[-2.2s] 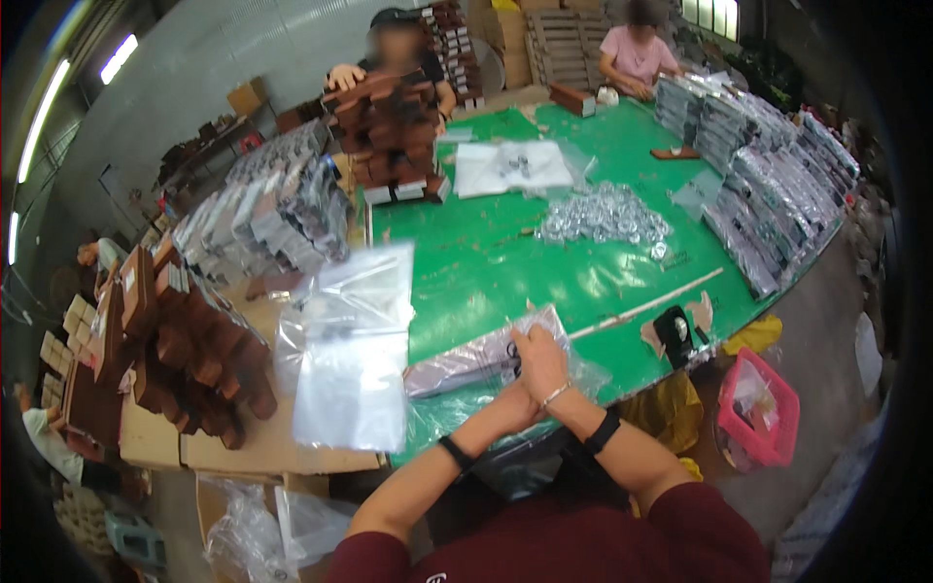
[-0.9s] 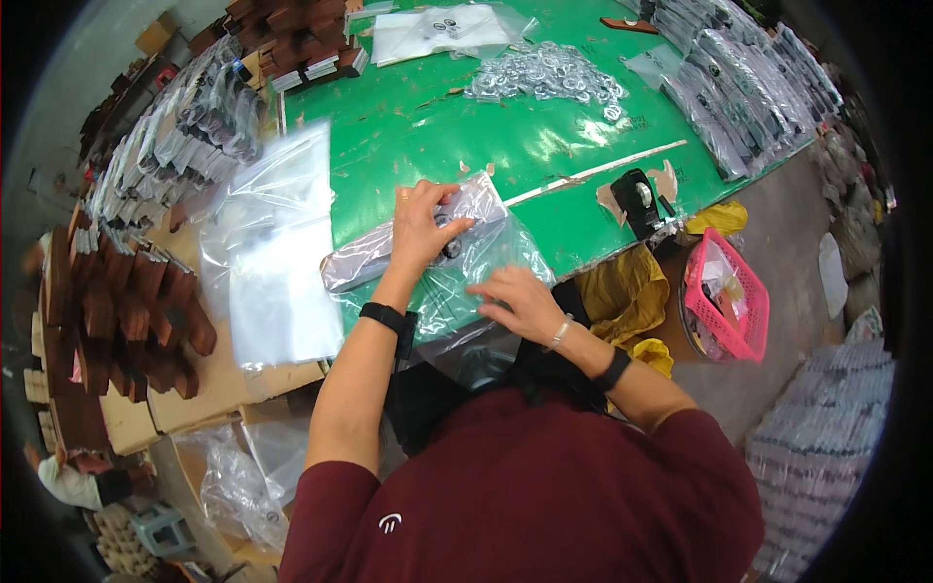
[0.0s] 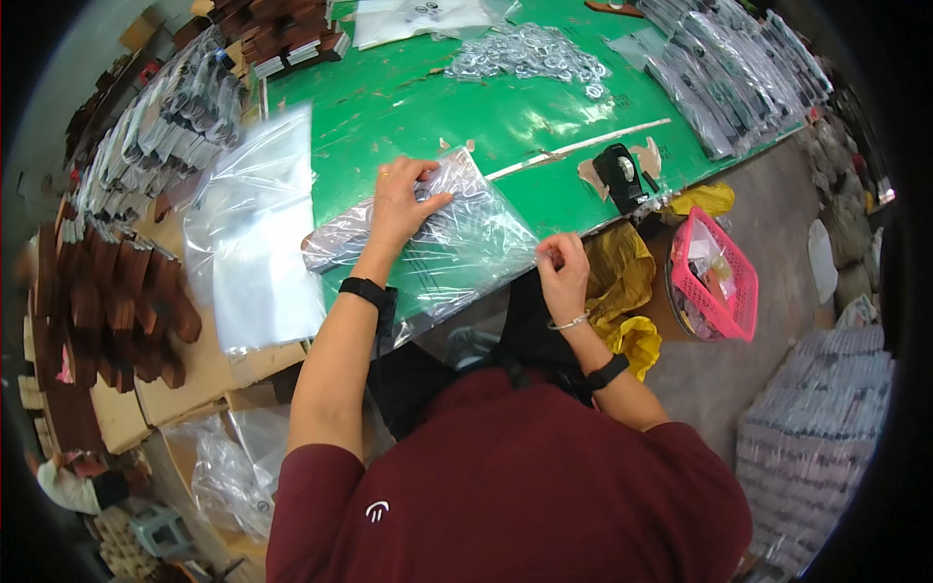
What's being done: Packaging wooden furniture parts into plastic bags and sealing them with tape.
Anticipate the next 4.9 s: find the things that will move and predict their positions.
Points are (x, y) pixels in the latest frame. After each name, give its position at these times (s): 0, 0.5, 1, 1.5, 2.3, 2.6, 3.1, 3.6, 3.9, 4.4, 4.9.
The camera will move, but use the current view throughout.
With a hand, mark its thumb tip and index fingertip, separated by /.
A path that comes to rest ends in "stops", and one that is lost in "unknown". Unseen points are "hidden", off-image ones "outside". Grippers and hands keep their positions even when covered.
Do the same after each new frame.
left hand: (448, 200)/(436, 171) (437, 208)/(438, 172) (435, 214)/(440, 174) (427, 216)/(432, 181) (295, 227)/(299, 224) (325, 196)/(326, 207) (377, 200)/(362, 156) (436, 175)/(428, 174) (439, 172)/(433, 178) (437, 166)/(430, 174) (435, 168)/(426, 175)
right hand: (541, 258)/(542, 244) (538, 253)/(538, 237) (509, 223)/(492, 210) (467, 184)/(454, 171) (470, 185)/(454, 170) (471, 189)/(458, 175) (471, 188)/(463, 179) (471, 192)/(466, 179) (468, 180)/(474, 165) (463, 161)/(475, 172) (459, 160)/(467, 168)

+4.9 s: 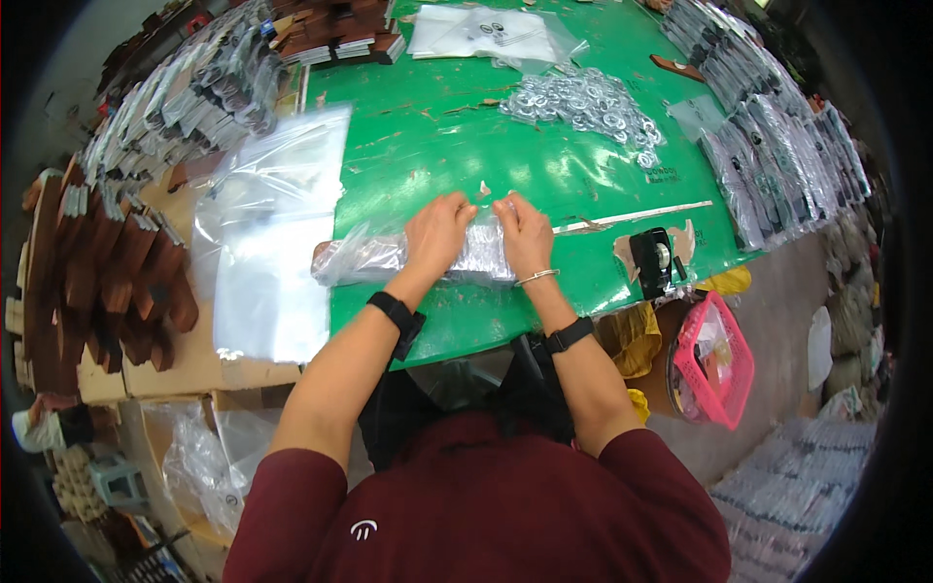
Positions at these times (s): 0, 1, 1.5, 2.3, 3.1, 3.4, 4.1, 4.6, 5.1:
wooden parts in clear plastic bag: (420, 254) (443, 294) (450, 285) (469, 285) (472, 285) (471, 289) (448, 311) (451, 307) (448, 304)
left hand: (471, 207)/(460, 212) (514, 270)/(509, 267) (506, 264)/(510, 260) (510, 286)/(516, 264) (508, 287)/(514, 265) (508, 288)/(515, 265) (525, 313)/(540, 291) (521, 322)/(540, 307) (517, 311)/(533, 290)
right hand: (497, 204)/(504, 213) (546, 253)/(538, 254) (525, 261)/(526, 257) (649, 273)/(674, 260) (664, 306)/(669, 297) (654, 294)/(654, 294) (548, 282)/(549, 282) (544, 291)/(556, 278) (534, 294)/(546, 283)

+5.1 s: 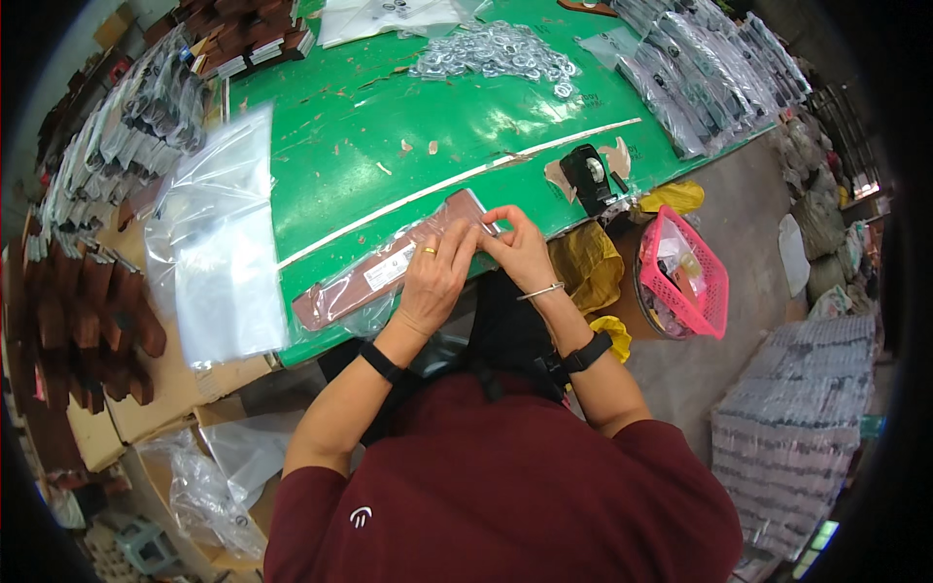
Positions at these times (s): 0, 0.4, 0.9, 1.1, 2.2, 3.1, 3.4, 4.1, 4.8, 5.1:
wooden parts in clear plastic bag: (394, 265) (392, 265) (388, 255) (388, 248) (372, 237) (371, 239) (380, 256) (426, 208) (438, 208) (438, 209)
left hand: (462, 256)/(471, 231) (460, 253)/(481, 217) (453, 231)/(460, 196) (446, 218)/(453, 184) (307, 262)/(247, 184) (294, 258)/(304, 265) (304, 278)/(309, 273) (380, 280)/(362, 264) (387, 284)/(373, 270) (390, 286)/(372, 263)
right hand: (475, 237)/(487, 226) (474, 238)/(484, 225) (480, 228)/(490, 199) (471, 222)/(485, 190) (438, 219)/(415, 170) (446, 220)/(427, 179) (458, 227)/(439, 196) (588, 196)/(605, 167) (603, 194)/(619, 179) (611, 220)/(612, 210)

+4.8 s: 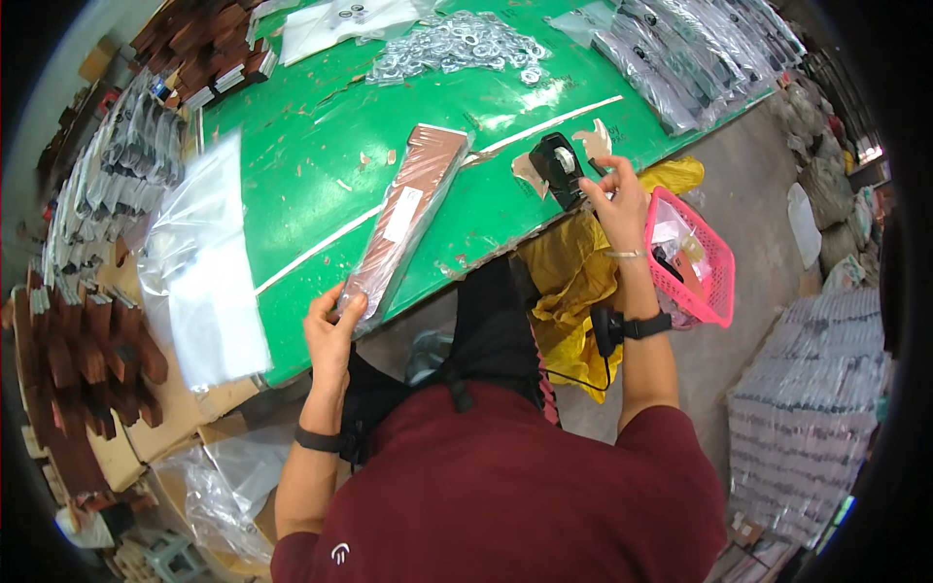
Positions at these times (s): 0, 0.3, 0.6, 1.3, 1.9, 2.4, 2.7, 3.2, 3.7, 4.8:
left hand: (361, 300)/(349, 286) (363, 302)/(345, 280) (360, 301)/(345, 280) (374, 293)/(339, 269) (384, 295)/(370, 267) (375, 296)/(369, 269) (370, 299)/(366, 272) (359, 303)/(357, 276) (425, 254)/(388, 198) (419, 229)/(381, 194)
right hand: (583, 184)/(600, 166) (595, 211)/(596, 200) (583, 201)/(583, 200) (364, 284)/(376, 280) (381, 271)/(401, 268) (403, 289)/(408, 261) (398, 299)/(403, 269) (395, 314)/(395, 283) (564, 181)/(586, 165) (587, 208)/(588, 206)

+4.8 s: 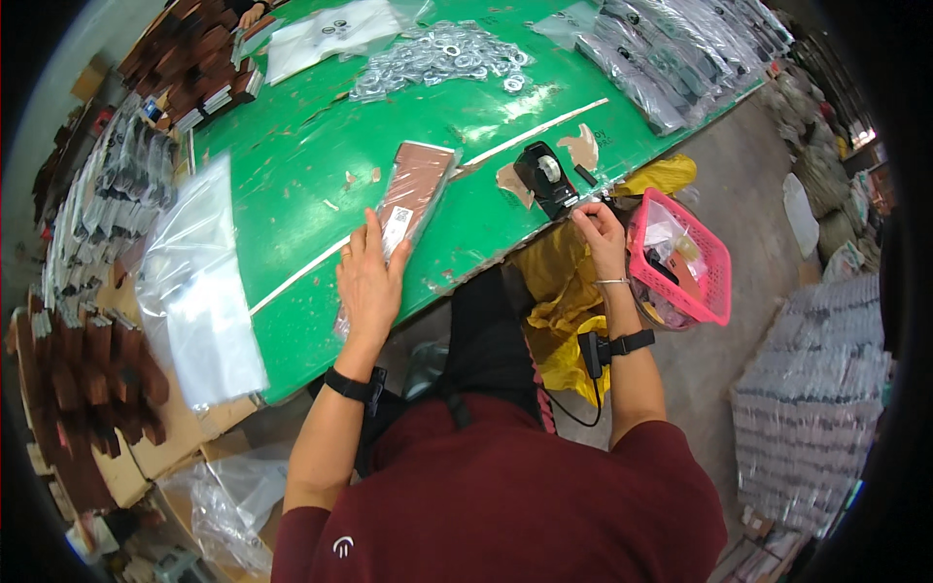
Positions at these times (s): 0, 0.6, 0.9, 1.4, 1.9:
left hand: (405, 244)/(367, 211) (408, 241)/(370, 202) (412, 242)/(381, 194) (408, 242)/(406, 209) (403, 242)/(404, 211)
right hand: (575, 214)/(576, 211) (443, 226)/(447, 224) (419, 219)/(427, 218) (427, 221)/(435, 209) (427, 231)/(440, 220)

